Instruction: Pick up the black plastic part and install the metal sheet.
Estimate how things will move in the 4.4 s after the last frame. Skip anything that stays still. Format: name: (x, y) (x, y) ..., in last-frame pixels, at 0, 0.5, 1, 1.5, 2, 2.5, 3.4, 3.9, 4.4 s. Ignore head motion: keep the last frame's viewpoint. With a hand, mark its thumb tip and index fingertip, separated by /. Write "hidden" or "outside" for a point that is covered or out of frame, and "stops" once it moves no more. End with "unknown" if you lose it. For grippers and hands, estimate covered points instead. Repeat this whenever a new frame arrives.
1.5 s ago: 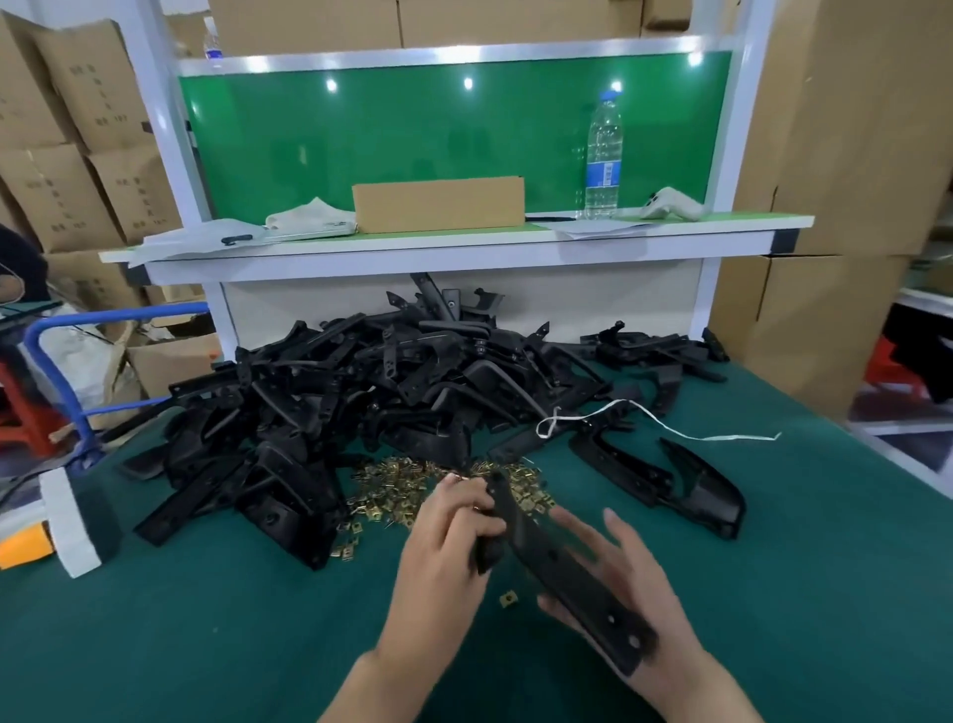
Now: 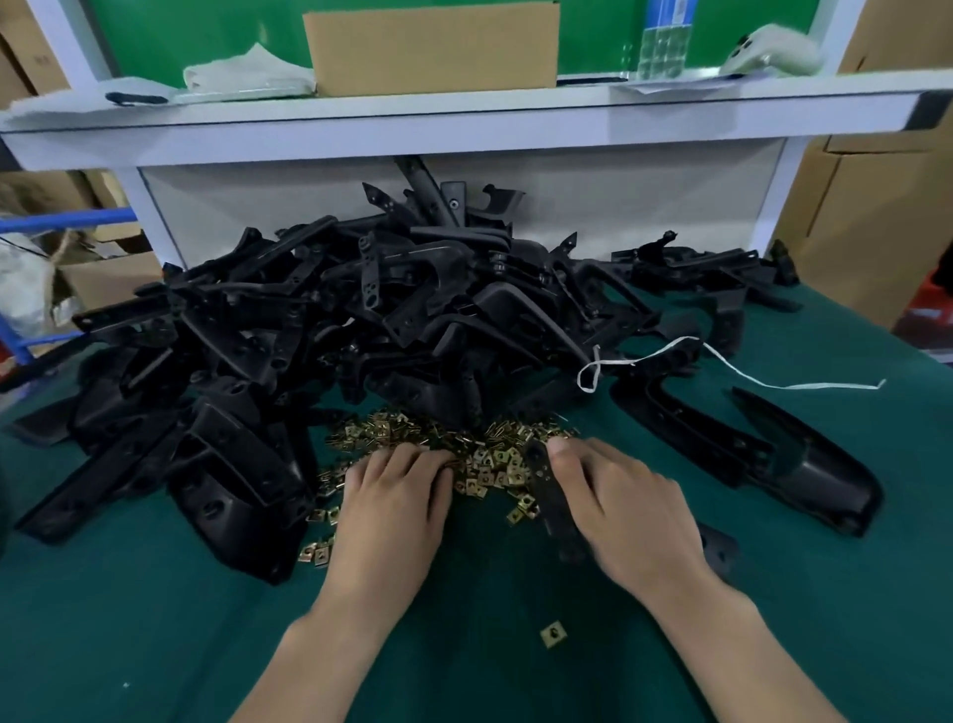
black angled plastic part: (603, 522) (591, 525) (573, 514) (618, 536) (638, 541) (631, 538) stops
brass metal sheet clip: hidden (456, 461) (490, 470) (500, 475) (512, 480) (535, 496) (546, 510) stops
left hand: (444, 476)/(447, 460) (461, 472)/(469, 463) (484, 485)/(477, 489) (472, 471)/(478, 483) (498, 476)/(514, 496) (522, 504)/(536, 483) (530, 513)/(542, 517) (530, 513)/(542, 529) (535, 505)/(550, 527)
right hand: (579, 458)/(543, 449) (548, 459)/(521, 447) (523, 507)/(519, 446) (550, 451)/(556, 482) (587, 421)/(568, 505) (588, 423)/(542, 473) (591, 417)/(541, 476) (593, 417)/(542, 474) (590, 418)/(540, 482)

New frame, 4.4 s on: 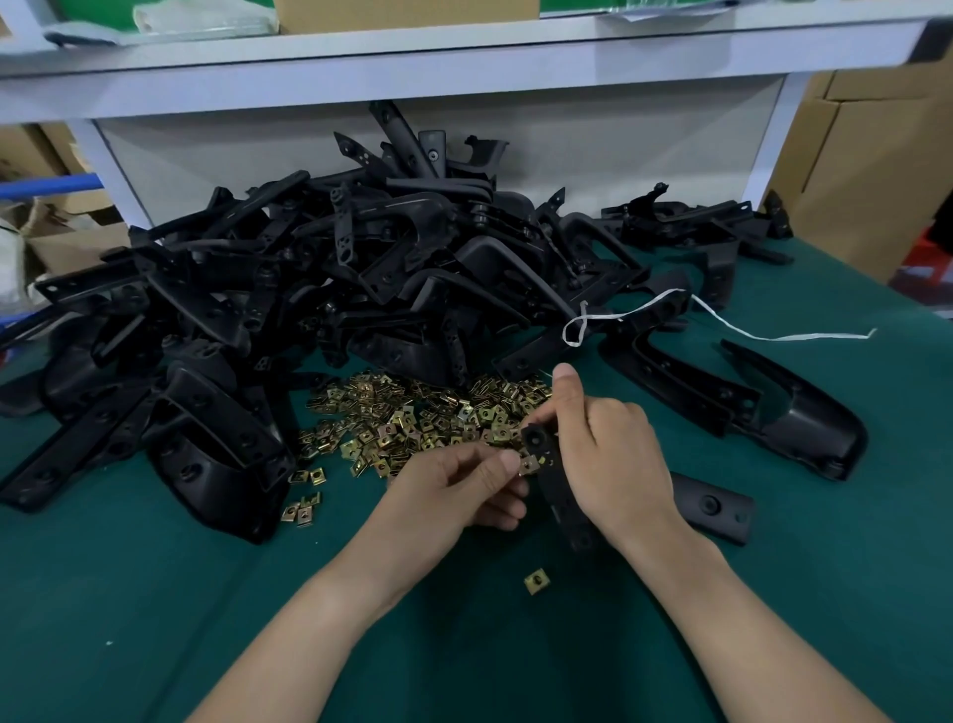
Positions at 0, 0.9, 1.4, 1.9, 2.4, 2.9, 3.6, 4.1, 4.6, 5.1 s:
black angled plastic part: (608, 487) (602, 489) (598, 492) (596, 492) (605, 482) (609, 480) (603, 481) (582, 457) stops
brass metal sheet clip: (529, 464) (530, 465) (531, 467) (531, 466) (540, 449) (544, 445) (537, 451) (518, 437) (518, 438) (525, 424)
brass metal sheet clip: hidden hidden hidden hidden hidden hidden hidden (466, 418) (469, 423) (489, 437)
left hand: (516, 456)/(533, 477) (512, 466)/(530, 481) (517, 467)/(533, 486) (519, 466)/(534, 490) (431, 414)/(432, 397) (444, 450)/(437, 434) (423, 421)/(425, 416) (454, 422)/(464, 422) (456, 422)/(467, 424) (488, 454)/(497, 433)
right hand: (572, 366)/(523, 435) (567, 368)/(515, 428) (562, 372)/(510, 433) (560, 374)/(508, 433) (578, 363)/(518, 413) (584, 362)/(523, 412) (577, 372)/(519, 421) (547, 358)/(502, 407) (545, 361)/(501, 409) (557, 349)/(508, 393)

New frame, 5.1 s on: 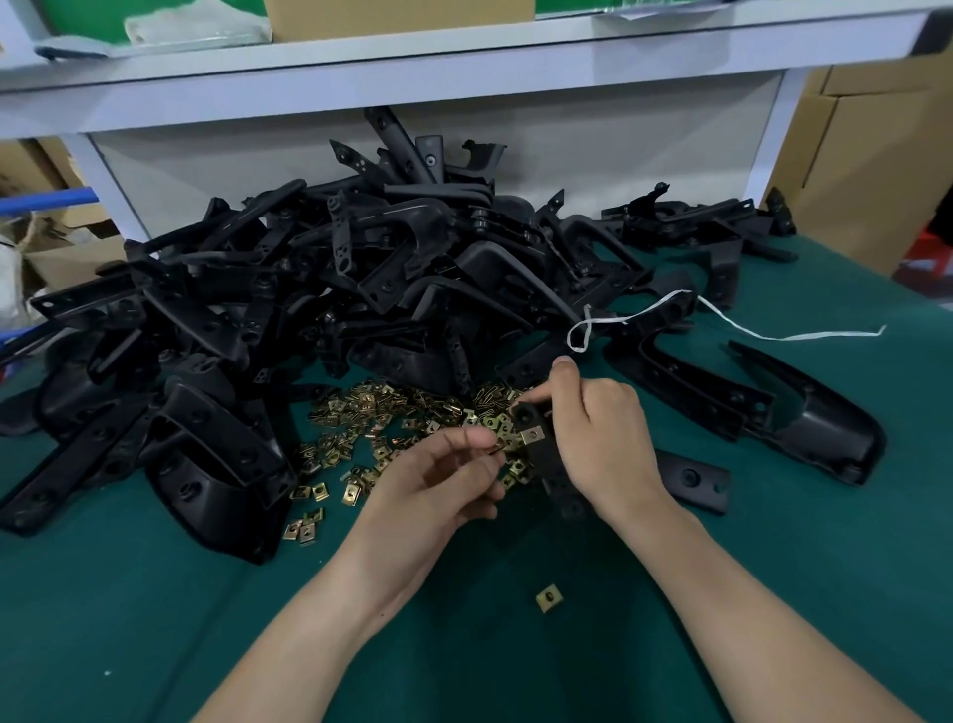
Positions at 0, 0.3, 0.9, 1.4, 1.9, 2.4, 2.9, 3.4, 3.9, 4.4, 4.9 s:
brass metal sheet clip: (496, 449) (509, 450) (537, 486) (543, 484) (545, 485) (543, 488) (550, 486) stops
left hand: (495, 467)/(504, 444) (502, 460)/(517, 444) (533, 492)/(534, 468) (539, 488)/(527, 458) (539, 491)/(532, 460) (541, 496)/(532, 457) (537, 494)/(549, 464) (531, 493)/(549, 497) (531, 491)/(544, 506) (534, 491)/(545, 510) (530, 489)/(554, 495)

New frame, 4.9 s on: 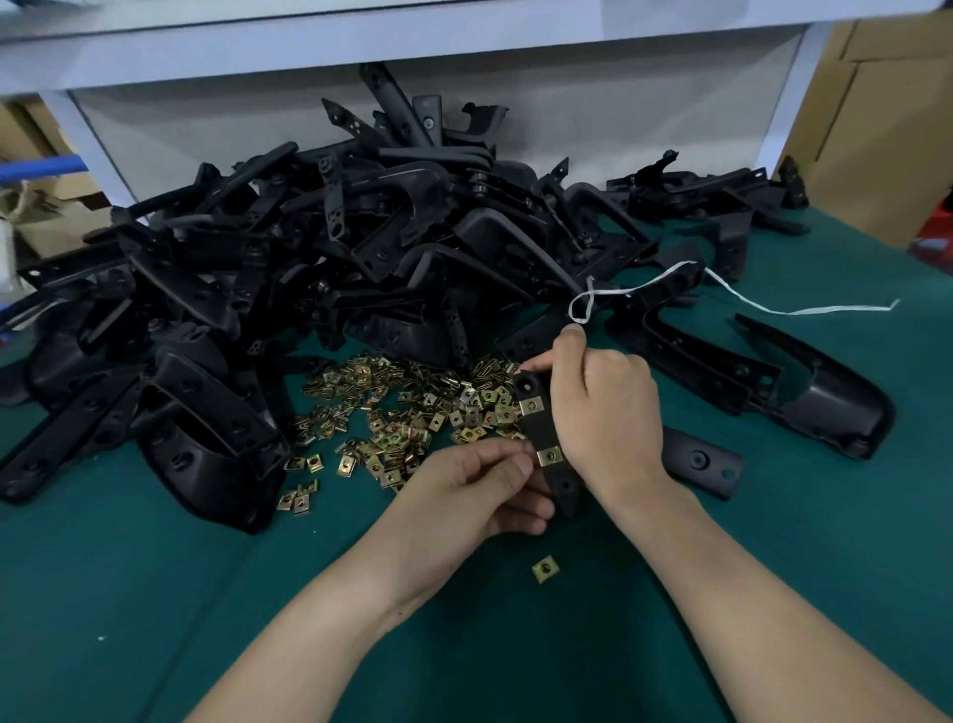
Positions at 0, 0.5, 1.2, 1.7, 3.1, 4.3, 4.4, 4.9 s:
black angled plastic part: (593, 443) (584, 447) (589, 445) (583, 447) (577, 453) (460, 413) (501, 444) (500, 471)
brass metal sheet clip: (530, 405) (521, 411) (528, 406) (520, 412) (514, 425) (430, 349) (459, 331) (436, 371)
brass metal sheet clip: (549, 456) (545, 460) (546, 454) (546, 461) (538, 475) (475, 356) (519, 330) (493, 368)
left hand: (527, 461)/(552, 467) (542, 462)/(546, 486) (512, 450)/(551, 459) (542, 459)/(548, 486) (502, 425)/(532, 443) (357, 345)/(400, 380) (356, 343)/(402, 361) (382, 360)/(416, 404)
right hand: (575, 326)/(517, 371) (565, 331)/(509, 379) (573, 328)/(516, 369) (563, 333)/(507, 380) (548, 339)/(498, 393) (495, 370)/(469, 351) (532, 327)/(504, 330) (502, 365)/(466, 380)

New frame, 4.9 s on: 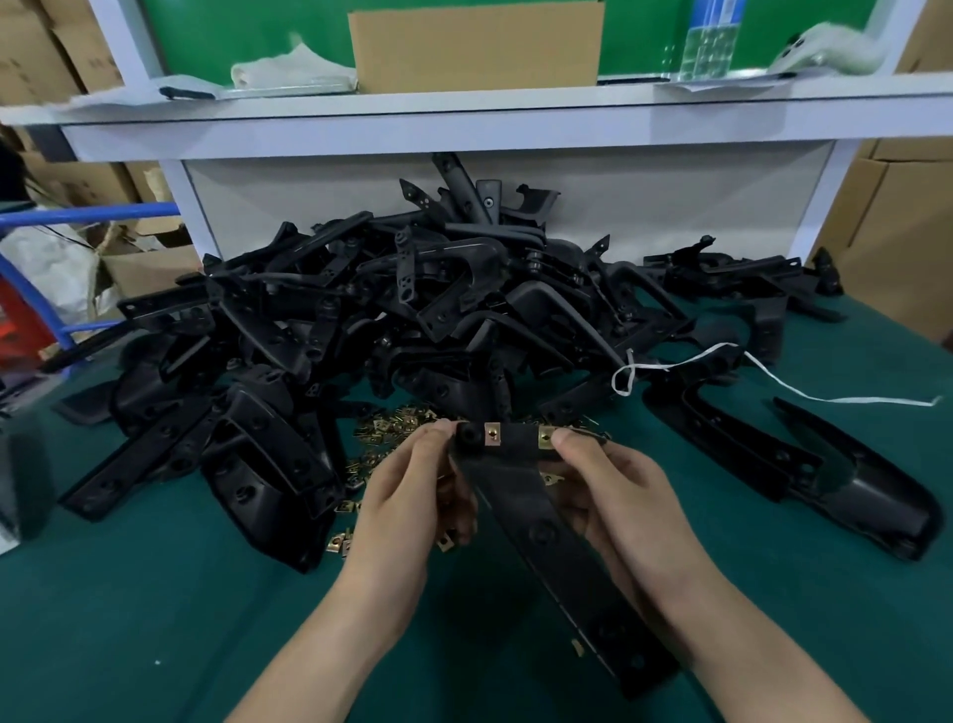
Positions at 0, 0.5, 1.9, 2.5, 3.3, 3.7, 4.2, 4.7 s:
black angled plastic part: (548, 537) (547, 547) (545, 556) (561, 555) (545, 559) (554, 558) (553, 555) (522, 460)
brass metal sheet clip: (493, 434) (487, 446) (482, 465) (482, 473) (478, 460) (481, 462) (481, 460) (489, 415)
brass metal sheet clip: (546, 437) (541, 446) hidden (534, 466) (530, 458) (532, 457) (533, 456) (556, 419)
left hand: (446, 420)/(472, 463) (449, 420)/(498, 441) (456, 442)/(494, 465) (460, 456)/(501, 470) (438, 425)/(487, 450) (437, 424)/(487, 457) (444, 434)/(487, 435) (455, 421)/(482, 406)
right hand: (554, 434)/(519, 445) (544, 436)/(511, 449) (536, 443)/(518, 467) (552, 429)/(550, 510) (558, 428)/(534, 491) (561, 426)/(531, 479) (562, 425)/(519, 471) (616, 396)/(557, 406)

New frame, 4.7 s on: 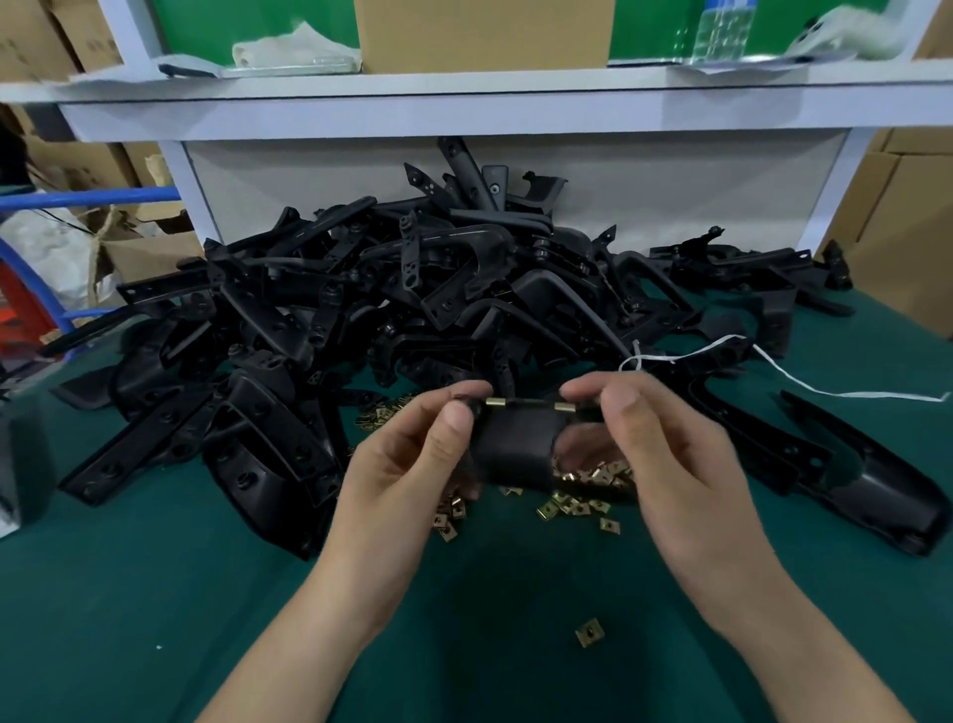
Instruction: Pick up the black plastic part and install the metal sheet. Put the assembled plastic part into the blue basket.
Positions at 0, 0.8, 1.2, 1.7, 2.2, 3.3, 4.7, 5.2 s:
black angled plastic part: (529, 447) (557, 399) (541, 379) (543, 380) (815, 485) hidden hidden hidden
brass metal sheet clip: (496, 401) (488, 424) (481, 435) (481, 436) (636, 483) hidden hidden hidden
brass metal sheet clip: (564, 405) (548, 444) (543, 448) (543, 447) (708, 527) hidden hidden hidden
black angled plastic part: (733, 426) (733, 426) (733, 426) (733, 426) (733, 426) (733, 426) (739, 382) (558, 444)
left hand: (461, 406)/(487, 393) (487, 423)/(501, 384) (462, 445)/(484, 400) (469, 440)/(482, 398) (636, 499)/(653, 432) outside (485, 462)/(460, 419) (493, 440)/(528, 437)
right hand: (628, 382)/(565, 393) (535, 461)/(535, 414) (531, 467)/(526, 418) (534, 464)/(529, 415) (699, 548)/(703, 484) outside (775, 425)/(776, 406) (592, 488)/(582, 416)

